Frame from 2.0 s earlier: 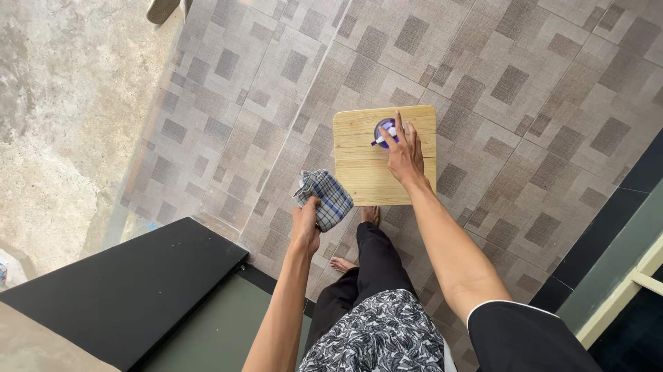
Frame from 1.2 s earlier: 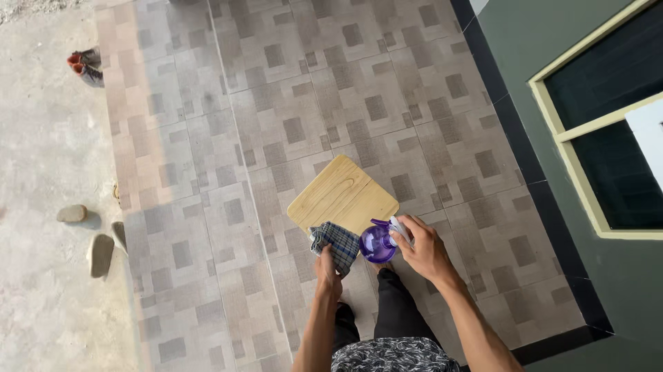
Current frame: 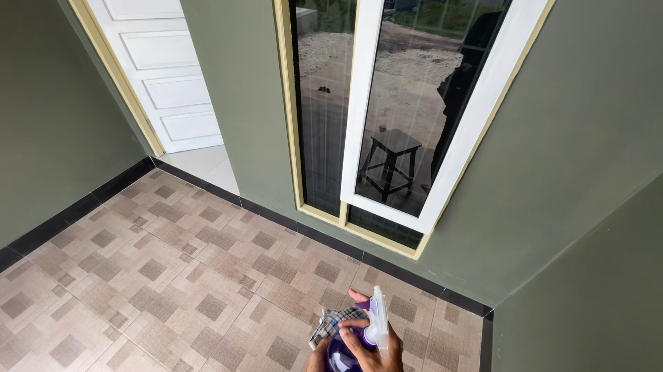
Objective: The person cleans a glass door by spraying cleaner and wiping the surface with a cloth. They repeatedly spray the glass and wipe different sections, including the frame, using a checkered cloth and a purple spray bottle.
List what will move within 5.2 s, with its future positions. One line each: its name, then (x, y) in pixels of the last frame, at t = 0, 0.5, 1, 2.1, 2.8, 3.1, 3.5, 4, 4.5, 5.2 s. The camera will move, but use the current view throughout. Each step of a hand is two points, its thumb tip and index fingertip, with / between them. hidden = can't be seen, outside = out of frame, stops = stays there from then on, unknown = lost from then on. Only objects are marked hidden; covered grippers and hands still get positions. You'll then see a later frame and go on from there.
purple spray bottle: (355, 341) (375, 244) (381, 109) (359, 178) (337, 321) outside outside outside outside hidden
blue and white checkered cloth: (331, 322) (343, 249) (350, 184) (341, 206) (333, 300) (303, 364) outside outside outside (369, 299)
left hand: (321, 326)/(338, 322) (334, 245)/(341, 253) (339, 173)/(341, 185) (343, 195)/(351, 206) (339, 297)/(334, 307) (315, 359)/(307, 365) outside outside outside (338, 296)/(367, 300)
right hand: (346, 329)/(360, 293) (374, 222)/(380, 209) (384, 85)/(389, 84) (362, 162)/(377, 157) (351, 319)/(352, 323) outside outside outside outside (370, 315)/(374, 295)

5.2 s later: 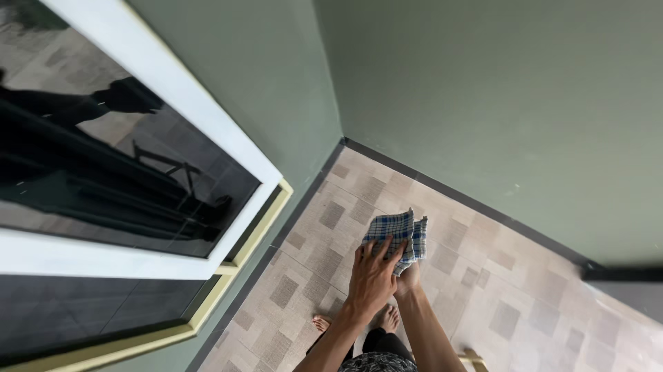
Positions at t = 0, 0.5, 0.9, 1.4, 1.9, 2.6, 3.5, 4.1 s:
blue and white checkered cloth: (397, 238) (257, 238) (24, 38) outside outside outside outside outside
left hand: (393, 273)/(402, 242) (266, 269)/(252, 242) (17, 210)/(20, 189) outside outside outside outside outside
right hand: (410, 239)/(390, 230) (278, 222)/(260, 229) (18, 55)/(23, 38) outside outside unknown

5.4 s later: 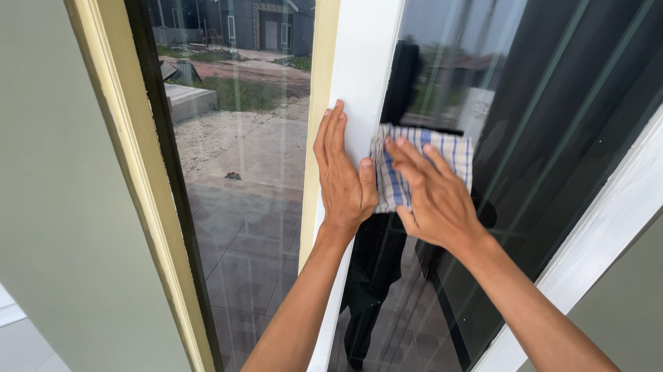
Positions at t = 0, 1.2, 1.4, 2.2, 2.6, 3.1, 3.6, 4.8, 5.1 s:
blue and white checkered cloth: (422, 167) (518, 191) (555, 93) (414, 200) (412, 216) (407, 152) (498, 214) (486, 264) (539, 205)
left hand: (367, 154)/(344, 114) (366, 173)/(340, 135) (362, 173)/(335, 138) (357, 184)/(349, 140) (359, 211)/(344, 164) (350, 215)/(337, 173) (354, 244)/(348, 210) (343, 260)/(336, 240) (345, 265)/(341, 248)
right hand: (403, 192)/(394, 155) (490, 198)/(540, 160) (525, 114)/(577, 66) (377, 219)/(393, 183) (378, 231)/(381, 197) (364, 183)/(390, 134) (471, 228)/(511, 197) (463, 277)/(504, 247) (513, 214)/(561, 190)

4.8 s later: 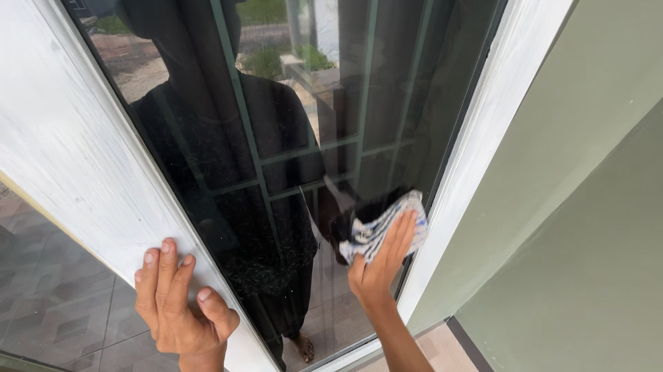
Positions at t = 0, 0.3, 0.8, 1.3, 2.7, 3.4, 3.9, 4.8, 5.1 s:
blue and white checkered cloth: (385, 229) (431, 159) (400, 246) (331, 278) (327, 254) (392, 331) (328, 350) (367, 353) (357, 356)
left hand: (198, 281)/(188, 255) (203, 287)/(198, 262) (263, 303)/(252, 256) (259, 342)/(244, 312) outside/(233, 349) outside outside outside outside
right hand: (365, 247)/(402, 209) (406, 173)/(454, 138) (365, 254)/(418, 228) (313, 296)/(318, 264) (294, 292)/(313, 247) (378, 340)/(418, 327) (306, 363)/(335, 342) (368, 357)/(354, 345) (352, 361)/(351, 354)

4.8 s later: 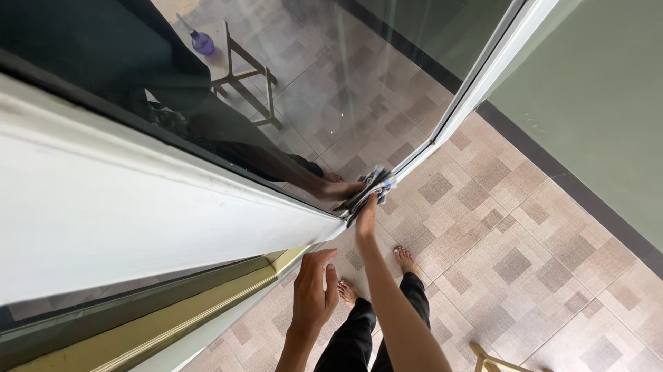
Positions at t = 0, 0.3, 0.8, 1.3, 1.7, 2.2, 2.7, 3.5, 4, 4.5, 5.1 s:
blue and white checkered cloth: (373, 192) (365, 199) (371, 192) (402, 145) (373, 178) (404, 157) outside (294, 26) outside hidden hidden
left hand: (331, 266)/(334, 252) (336, 260)/(338, 248) (332, 257)/(338, 247) (347, 255)/(349, 243) (344, 257)/(343, 243) (316, 262)/(313, 247) (131, 311)/(103, 290) (0, 203)/outside unknown
right hand: (376, 196)/(357, 192) (362, 206)/(358, 201) (361, 205)/(372, 194) (404, 155)/(398, 150) (357, 195)/(369, 166) (391, 173)/(405, 160) outside (257, 98)/outside unknown

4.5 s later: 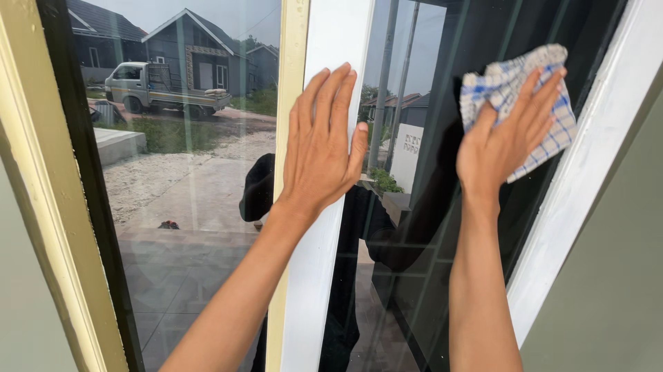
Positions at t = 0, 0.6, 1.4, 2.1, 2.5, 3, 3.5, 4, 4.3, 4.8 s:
blue and white checkered cloth: (518, 110) (408, 38) (524, 103) (376, 93) (370, 8) (502, 82) (385, 84) (517, 163) (470, 220) (492, 140)
left hand: (362, 123)/(351, 72) (366, 93)/(335, 32) (338, 55)/outside (327, 63)/outside (323, 66)/outside (290, 117)/(254, 46) (335, 112)/(307, 50) (321, 187)/(301, 135) (309, 208)/(285, 159) (300, 217)/(278, 174)
right hand: (489, 108)/(540, 64) (362, 64)/outside (495, 114)/(541, 65) (349, 136)/(331, 58) (324, 37)/outside (473, 94)/(519, 39) (347, 121)/(351, 53) (489, 182)/(537, 134) (447, 232)/(486, 193) (466, 159)/(506, 121)

